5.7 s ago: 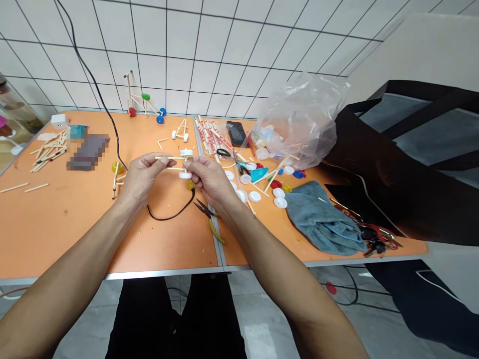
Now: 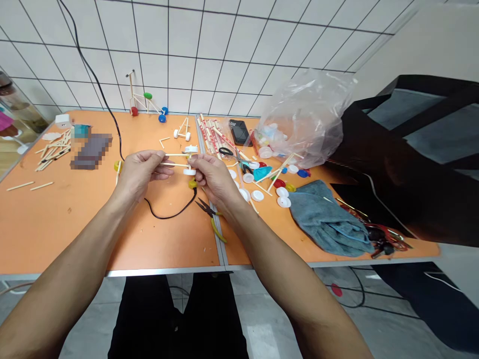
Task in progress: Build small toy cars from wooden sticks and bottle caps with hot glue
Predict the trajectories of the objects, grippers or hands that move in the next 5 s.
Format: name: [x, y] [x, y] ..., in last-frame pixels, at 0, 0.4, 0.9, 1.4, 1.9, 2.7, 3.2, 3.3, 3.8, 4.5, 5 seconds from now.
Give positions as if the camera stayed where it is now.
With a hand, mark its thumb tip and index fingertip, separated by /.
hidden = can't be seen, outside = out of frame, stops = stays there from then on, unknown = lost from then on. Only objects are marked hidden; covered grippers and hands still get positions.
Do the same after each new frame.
left hand: [164, 150]/[164, 157] [165, 152]/[165, 157] [165, 152]/[166, 157] [165, 153]/[167, 158] [166, 152]/[165, 158] [169, 152]/[165, 158] [170, 152]/[165, 159] [169, 153]/[165, 159] [169, 153]/[165, 160] [161, 147]/[163, 156] [153, 144]/[161, 154]

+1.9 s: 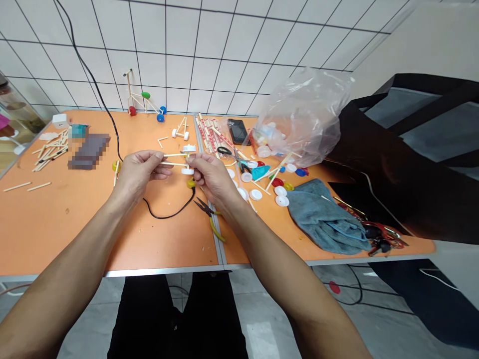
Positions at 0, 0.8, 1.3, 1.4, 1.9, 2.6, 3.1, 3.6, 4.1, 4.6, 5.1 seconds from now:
stick axle assembly with two white cap wheels: [187, 162] [187, 162] [187, 162] [187, 162] [187, 162] [188, 161] [190, 159] [186, 152] [177, 168] [174, 173] [173, 170]
left hand: [165, 152]/[163, 157] [168, 152]/[163, 158] [168, 152]/[163, 159] [168, 152]/[163, 159] [168, 152]/[163, 160] [159, 146]/[161, 156] [151, 144]/[159, 153] [164, 146]/[171, 161] [165, 147]/[175, 158] [170, 153]/[173, 158] [167, 154]/[172, 153]
right hand: [179, 157]/[190, 163] [179, 158]/[189, 164] [180, 159]/[188, 164] [180, 159]/[189, 164] [181, 160]/[189, 165] [183, 159]/[191, 163] [184, 154]/[193, 161] [191, 156]/[188, 162] [187, 165]/[178, 169] [182, 171]/[171, 172] [188, 168]/[172, 168]

